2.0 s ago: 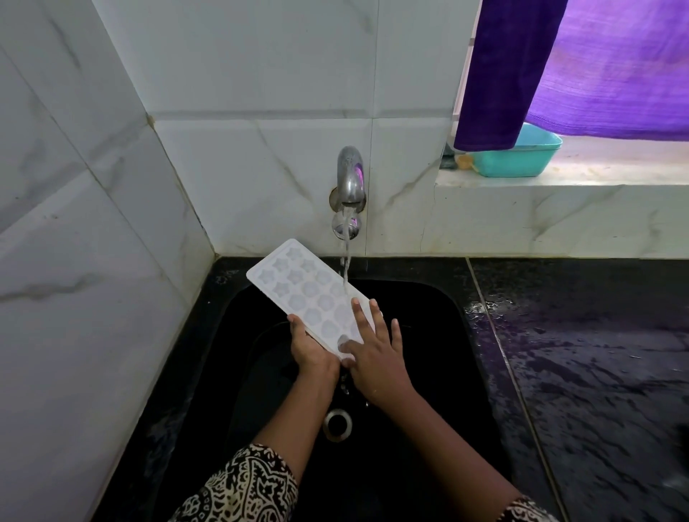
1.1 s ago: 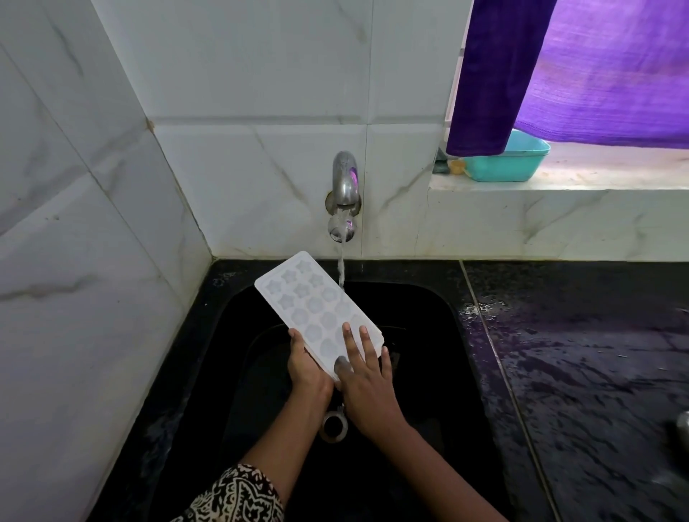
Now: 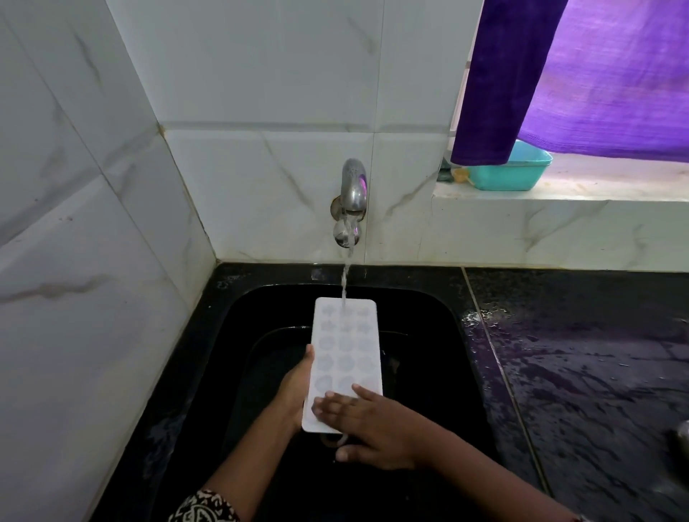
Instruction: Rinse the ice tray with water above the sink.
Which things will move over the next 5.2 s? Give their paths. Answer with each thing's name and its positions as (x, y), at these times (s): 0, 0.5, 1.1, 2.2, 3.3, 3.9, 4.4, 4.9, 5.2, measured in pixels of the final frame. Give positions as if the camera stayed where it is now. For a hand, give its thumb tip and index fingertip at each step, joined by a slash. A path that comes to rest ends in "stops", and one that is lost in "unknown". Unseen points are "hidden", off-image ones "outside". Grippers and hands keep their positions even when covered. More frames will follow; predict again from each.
white ice cube tray: (343, 366) (342, 369) (343, 369) (347, 376) (383, 350) (293, 343) (362, 345) (379, 359) (367, 351)
left hand: (312, 346)/(340, 365) (321, 340)/(336, 359) (323, 344)/(338, 363) (330, 355)/(342, 362) (326, 343)/(341, 356) (233, 328)/(236, 335) (310, 365)/(315, 362) (327, 358)/(335, 352) (319, 361)/(313, 337)
right hand: (333, 446)/(314, 399) (323, 359)/(333, 321) (329, 336)/(339, 308) (362, 415)/(348, 416) (421, 349)/(418, 330) (345, 356)/(341, 345) (402, 334)/(410, 308) (439, 358)/(436, 329) (422, 354)/(433, 338)

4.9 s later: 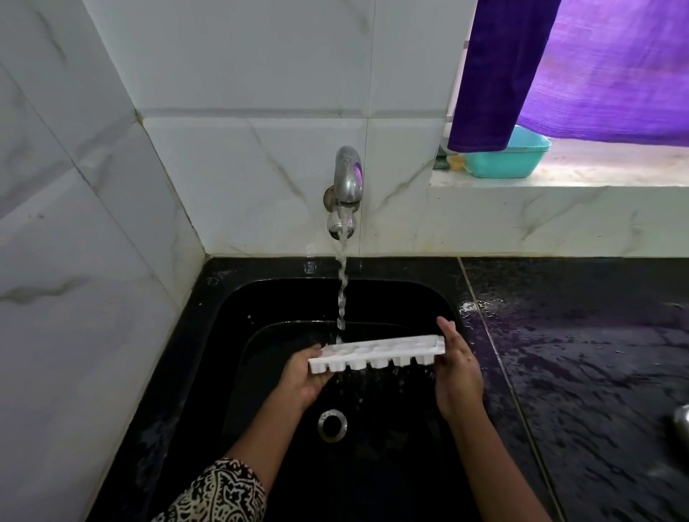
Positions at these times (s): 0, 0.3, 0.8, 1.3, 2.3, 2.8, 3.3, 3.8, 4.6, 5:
white ice cube tray: (377, 353) (365, 345) (280, 341) (360, 333) (292, 348) (315, 349) (340, 338) (334, 344) (337, 387) (327, 307)
left hand: (324, 353)/(331, 346) (315, 356)/(309, 332) (222, 344)/(210, 328) (306, 351)/(304, 341) (234, 367)/(228, 356) (261, 365)/(255, 350) (259, 344)/(296, 352) (262, 368)/(266, 353) (294, 376)/(271, 357) (273, 335)/(204, 308)
right hand: (437, 351)/(434, 321) (421, 347)/(430, 330) (345, 350)/(343, 335) (419, 329)/(418, 310) (353, 227)/(322, 249) (371, 317)/(373, 321) (399, 300)/(403, 290) (397, 323)/(400, 312) (378, 395)/(397, 376) (399, 309)/(435, 271)

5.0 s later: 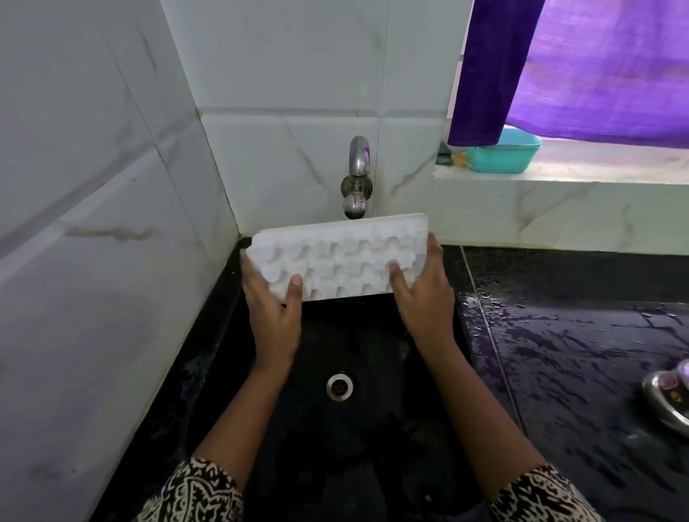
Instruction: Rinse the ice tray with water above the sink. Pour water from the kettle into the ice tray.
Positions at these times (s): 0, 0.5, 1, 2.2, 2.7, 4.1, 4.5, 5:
white ice cube tray: (338, 257) (351, 347) (349, 331) (616, 470) (620, 466) stops
small steel kettle: (673, 396) (673, 396) (673, 396) (673, 396) (673, 396) outside (688, 393) (651, 429)
left hand: (295, 275)/(245, 253) (311, 331)/(295, 334) (280, 348)/(263, 320) outside/(519, 421) outside/(541, 428) outside/(538, 426) outside/(538, 427) (620, 521)/(540, 424)
right hand: (394, 262)/(425, 235) (389, 349)/(406, 344) (409, 345)/(421, 326) outside outside outside outside outside

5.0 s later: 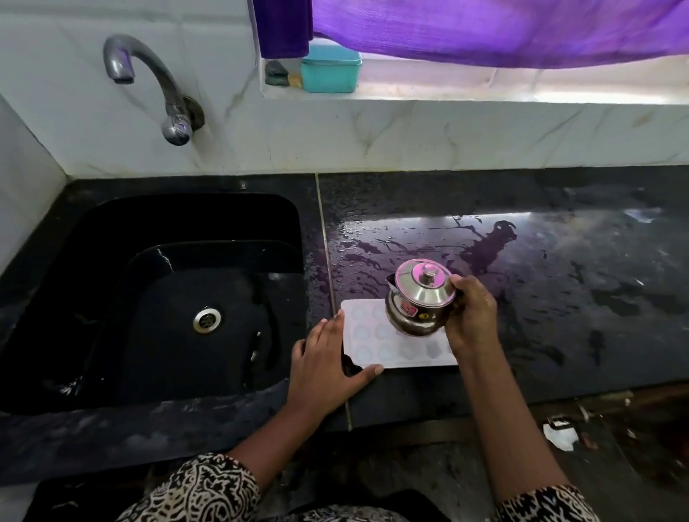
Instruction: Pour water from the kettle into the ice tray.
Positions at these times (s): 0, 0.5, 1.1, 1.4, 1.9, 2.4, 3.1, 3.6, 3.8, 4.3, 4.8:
small steel kettle: (421, 297) (411, 302) (407, 304) (411, 304) (409, 303) (409, 303) (409, 303) (412, 302) (411, 303) (416, 297) (434, 300)
right hand: (449, 278)/(458, 289) (433, 278)/(445, 291) (425, 278)/(436, 293) (428, 277)/(438, 290) (424, 275)/(433, 287) (421, 274)/(431, 286) (416, 274)/(430, 285) (421, 272)/(432, 283) (421, 273)/(430, 284) (436, 273)/(447, 281) (456, 276)/(467, 285)

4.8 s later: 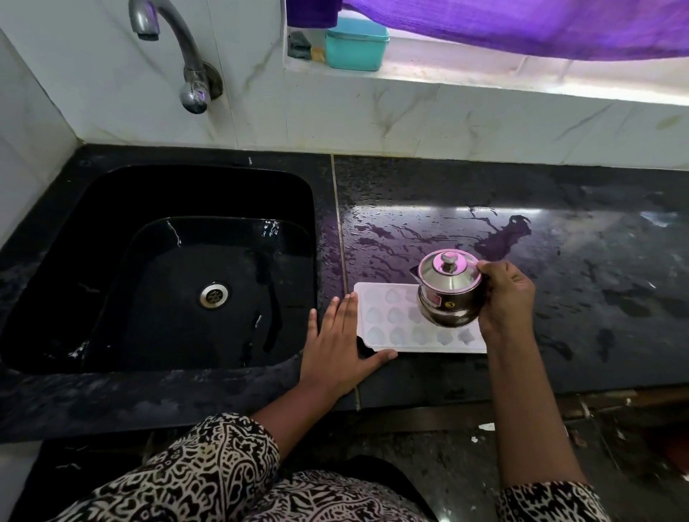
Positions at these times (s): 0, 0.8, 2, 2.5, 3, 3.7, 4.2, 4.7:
small steel kettle: (450, 287) (451, 293) (450, 292) (451, 292) (473, 288) (475, 294) stops
right hand: (476, 264)/(488, 273) (473, 265)/(487, 279) (471, 264)/(486, 277) (473, 264)/(489, 277) (503, 266)/(515, 282) (495, 267)/(511, 282) stops

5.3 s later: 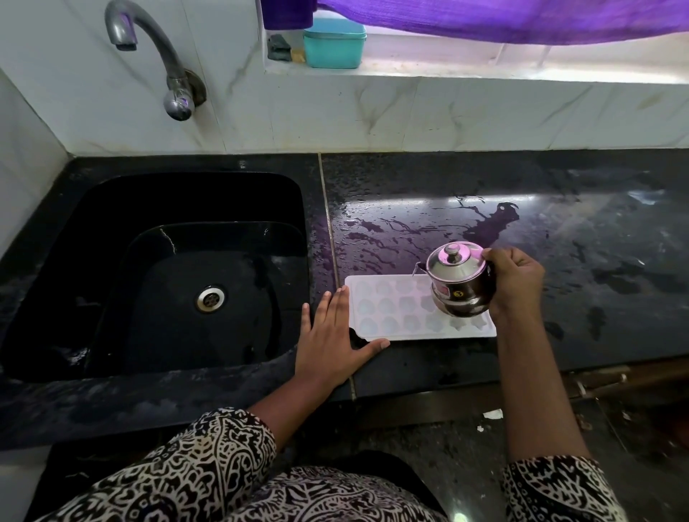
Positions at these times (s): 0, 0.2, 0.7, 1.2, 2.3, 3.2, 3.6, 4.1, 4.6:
small steel kettle: (461, 279) (464, 274) (485, 279) (493, 275) (490, 269) (492, 270) (491, 269) (489, 271) (504, 266)
right hand: (480, 253)/(495, 264) (489, 252)/(501, 257) (513, 255)/(524, 262) (514, 248)/(530, 258) (508, 239)/(523, 251) (509, 238)/(523, 250) (512, 239)/(528, 250) (505, 240)/(523, 253) (528, 239)/(539, 246)

